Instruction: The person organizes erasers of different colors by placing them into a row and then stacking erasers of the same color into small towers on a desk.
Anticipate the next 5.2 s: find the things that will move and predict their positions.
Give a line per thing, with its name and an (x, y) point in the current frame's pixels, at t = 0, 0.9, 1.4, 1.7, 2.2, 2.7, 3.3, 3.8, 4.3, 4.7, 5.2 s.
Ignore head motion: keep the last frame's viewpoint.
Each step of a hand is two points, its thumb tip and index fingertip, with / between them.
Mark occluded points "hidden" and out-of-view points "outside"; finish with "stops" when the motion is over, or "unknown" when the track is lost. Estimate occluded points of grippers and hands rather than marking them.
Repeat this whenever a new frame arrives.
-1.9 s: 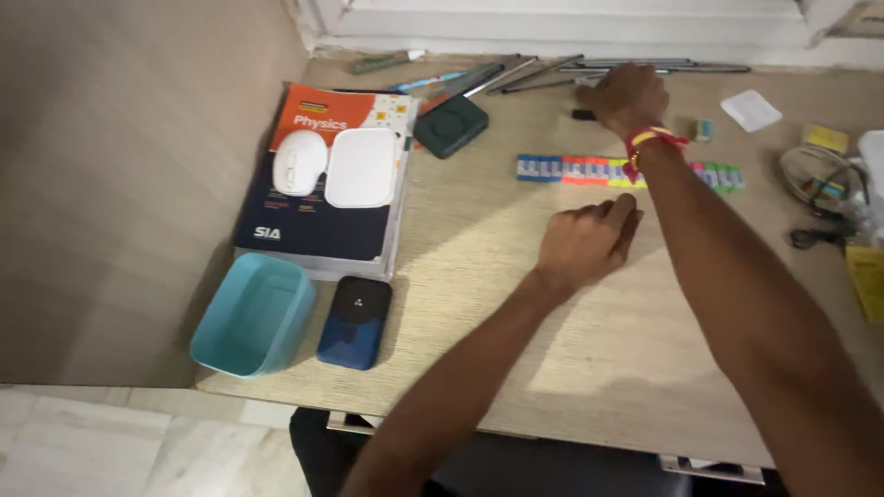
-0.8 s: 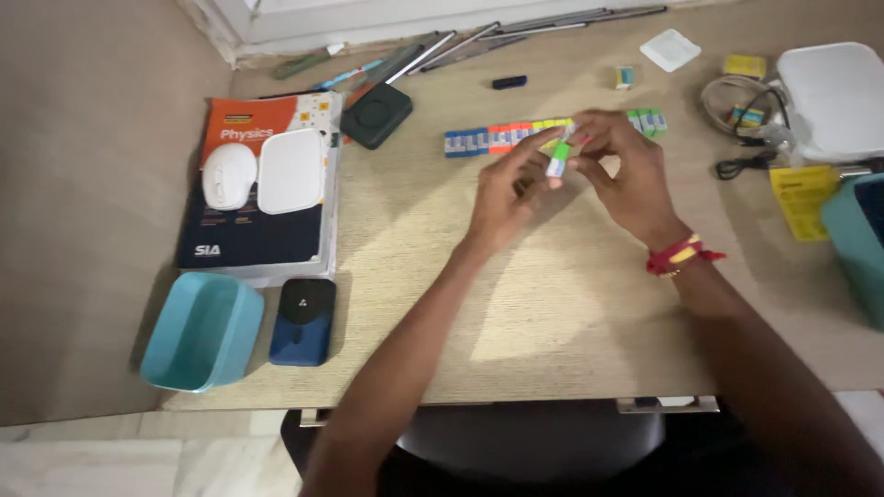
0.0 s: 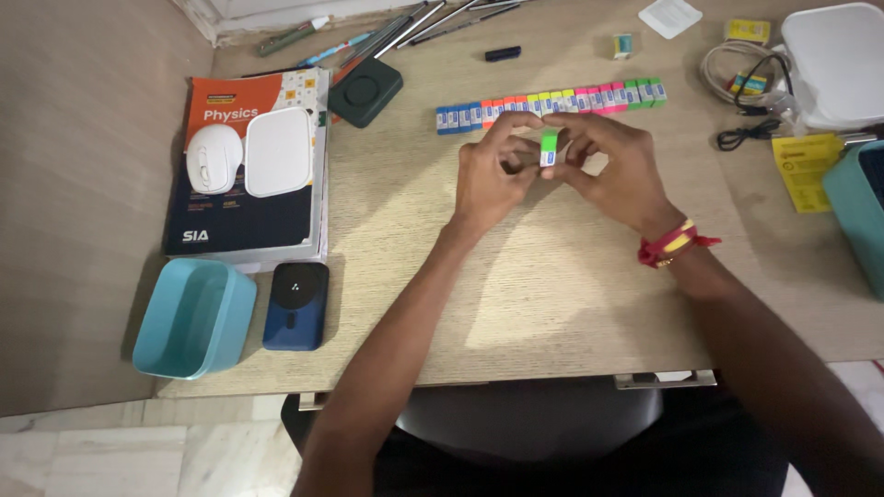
green eraser: (548, 148) (668, 66) (661, 79) (661, 86) (664, 84) (664, 87) stops
blue eraser: (442, 120) (442, 120) (442, 120) (442, 120) (442, 120) (442, 120) (442, 120) (438, 119) (437, 157) (497, 174) (470, 169)
left hand: (541, 163)/(536, 118) (543, 159)/(536, 149) (550, 165)/(546, 156) (547, 164)/(544, 151) (547, 165)/(544, 152) (533, 154)/(530, 140) (413, 107)/(389, 91) (435, 139)/(426, 97) (438, 175)/(434, 144) (496, 195)/(493, 166) (469, 188)/(465, 159)
right hand: (545, 173)/(549, 117) (660, 92)/(672, 45) (664, 103)/(664, 66) (684, 105)/(680, 64) (676, 107)/(667, 78) (677, 109)/(675, 71) (537, 178)/(522, 146) (550, 164)/(539, 140) stops

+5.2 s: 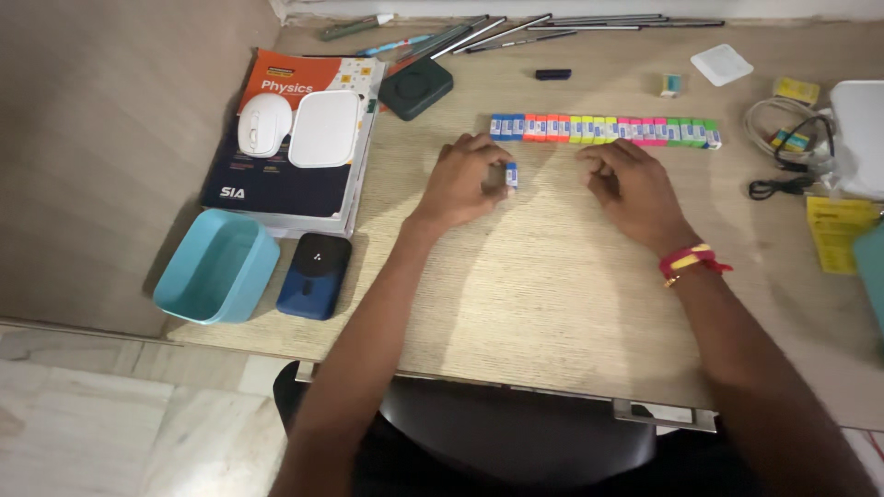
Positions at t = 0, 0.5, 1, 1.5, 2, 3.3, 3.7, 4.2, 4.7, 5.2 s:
blue eraser: (511, 177) (510, 177) (488, 166) (494, 170) (486, 171) (495, 170) (512, 172) stops
blue eraser: (496, 127) (496, 127) (496, 127) (496, 127) (496, 127) (528, 172) stops
left hand: (507, 195)/(507, 166) (509, 197)/(509, 167) (484, 183)/(485, 156) (492, 191)/(491, 160) (488, 196)/(488, 162) (495, 191)/(493, 160) (514, 199)/(507, 166) stops
right hand: (587, 181)/(584, 159) (586, 179)/(580, 157) (588, 180)/(582, 158) (587, 181)/(583, 157) (580, 177)/(575, 156) (527, 185)/(527, 147) (525, 191)/(526, 151) stops

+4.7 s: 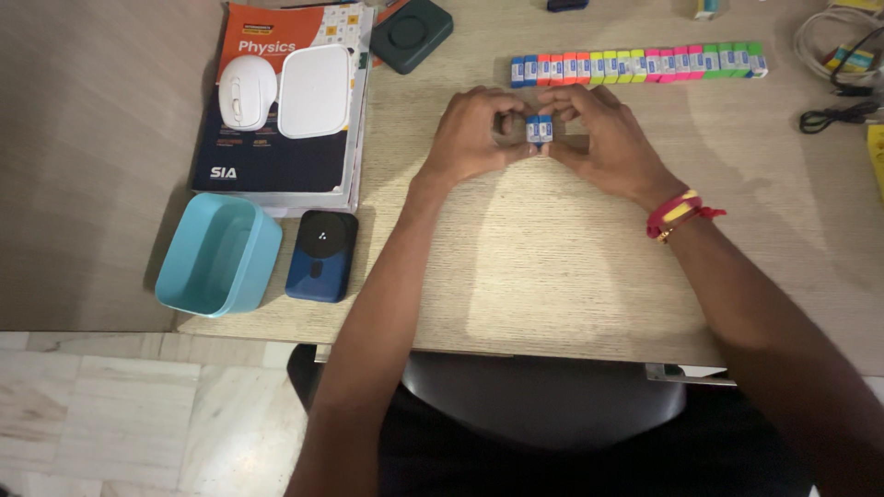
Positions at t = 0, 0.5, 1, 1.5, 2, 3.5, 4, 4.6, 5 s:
blue eraser: (518, 72) (518, 72) (518, 72) (518, 72) (513, 74) (594, 66) (580, 102) (569, 118) (563, 123)
left hand: (533, 158)/(527, 122) (531, 158)/(527, 123) (542, 149)/(525, 120) (501, 102)/(509, 84) (516, 90)/(504, 49) (585, 94)/(590, 34) (565, 137)/(572, 64) (538, 153)/(529, 106) (543, 155)/(532, 108)
right hand: (544, 151)/(542, 98) (545, 150)/(542, 100) (542, 154)/(542, 100) (542, 153)/(545, 103) (545, 145)/(556, 84) (591, 88)/(609, 33) (585, 102)/(585, 89) (569, 145)/(571, 106) (560, 151)/(570, 112)

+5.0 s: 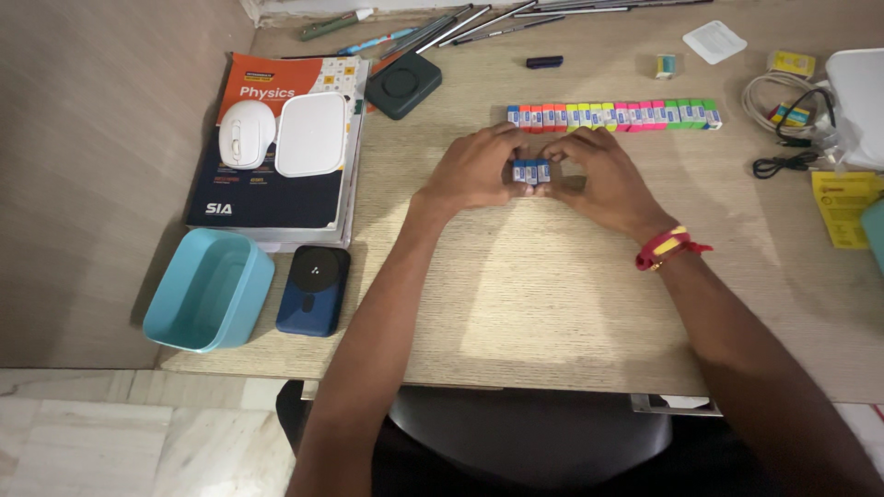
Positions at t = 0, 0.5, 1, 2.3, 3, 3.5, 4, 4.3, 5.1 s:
blue eraser: (514, 116) (514, 116) (514, 116) (570, 124) (571, 158) (557, 171) stops
left hand: (527, 199)/(517, 157) (528, 203)/(516, 162) (497, 128)/(495, 101) (567, 151)/(558, 107) (538, 196)/(536, 143) (528, 191)/(524, 163) (524, 204)/(529, 162) (530, 198)/(530, 165) (527, 197)/(530, 165)
right hand: (542, 195)/(550, 162) (542, 197)/(551, 165) (588, 123)/(585, 122) (586, 133)/(597, 92) (571, 162)/(577, 145) (561, 192)/(559, 157) (551, 206)/(555, 162) stops

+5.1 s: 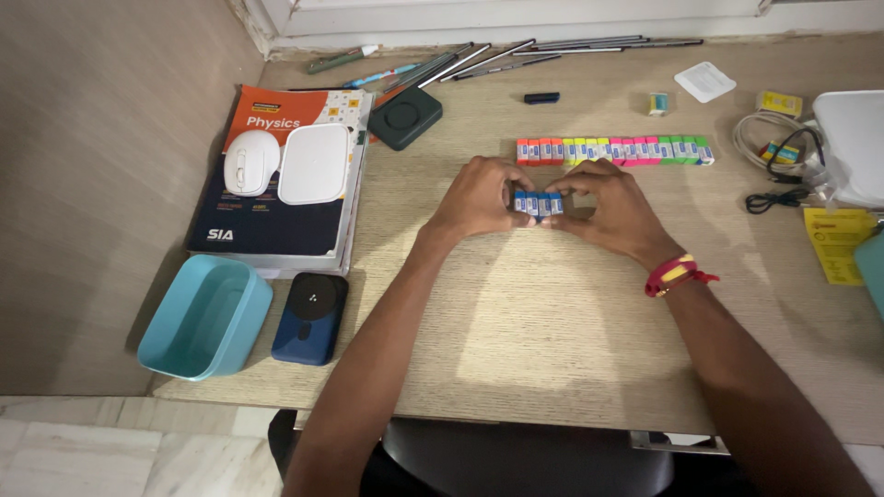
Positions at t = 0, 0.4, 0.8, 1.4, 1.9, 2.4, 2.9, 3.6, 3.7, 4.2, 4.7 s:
orange eraser: (522, 152) (522, 152) (522, 152) (522, 152) (521, 153) (526, 98) (512, 240) (519, 239) (520, 239) (518, 236) (517, 232)
left hand: (525, 226)/(527, 195) (535, 235)/(531, 184) (507, 168)/(500, 132) (524, 174)/(510, 122) (522, 172)/(514, 141) (522, 123)/(519, 73) (505, 256)/(512, 222) (511, 255)/(509, 229) (510, 254)/(506, 231) (512, 251)/(517, 225) (512, 247)/(509, 214)
right hand: (548, 229)/(550, 195) (547, 235)/(553, 192) (582, 161)/(571, 171) (584, 157)/(571, 171) (593, 152)/(571, 171) (596, 154)/(575, 172) (596, 149)/(572, 170) (564, 190)/(556, 174) (554, 213)/(551, 178) (541, 243)/(543, 195) (536, 234)/(542, 195)

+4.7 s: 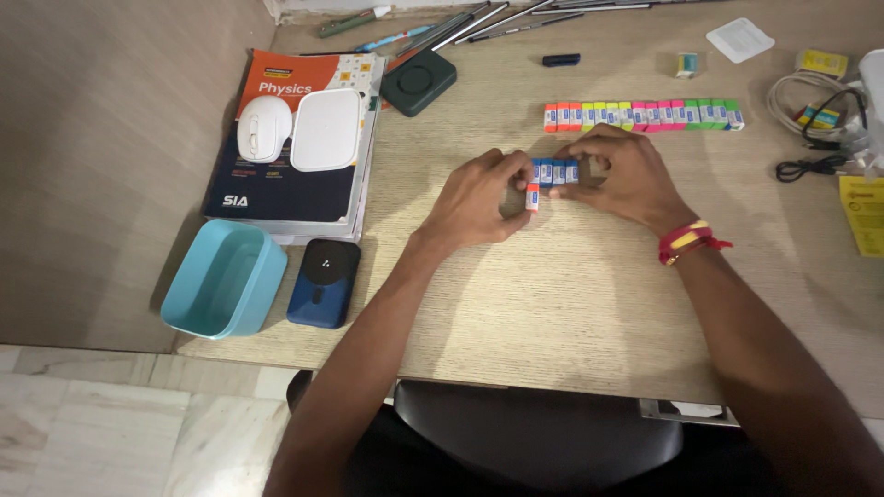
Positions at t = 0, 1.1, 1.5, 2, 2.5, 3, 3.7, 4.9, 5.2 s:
orange eraser: (551, 117) (551, 117) (551, 117) (551, 117) (549, 117) (563, 149) (545, 200) stops
left hand: (527, 214)/(525, 180) (528, 215)/(530, 182) (528, 217)/(532, 179) (508, 166)/(504, 156) (495, 148)/(492, 145) (491, 150)/(491, 149) (528, 216)/(507, 200) (526, 172)/(515, 180) (521, 164)/(517, 171)
right hand: (552, 201)/(560, 161) (556, 202)/(560, 147) (555, 204)/(560, 149) (587, 143)/(583, 119) (547, 130)/(545, 101) (554, 174)/(569, 131) (544, 230)/(546, 179) (567, 137)/(570, 85) (552, 126)/(548, 89)

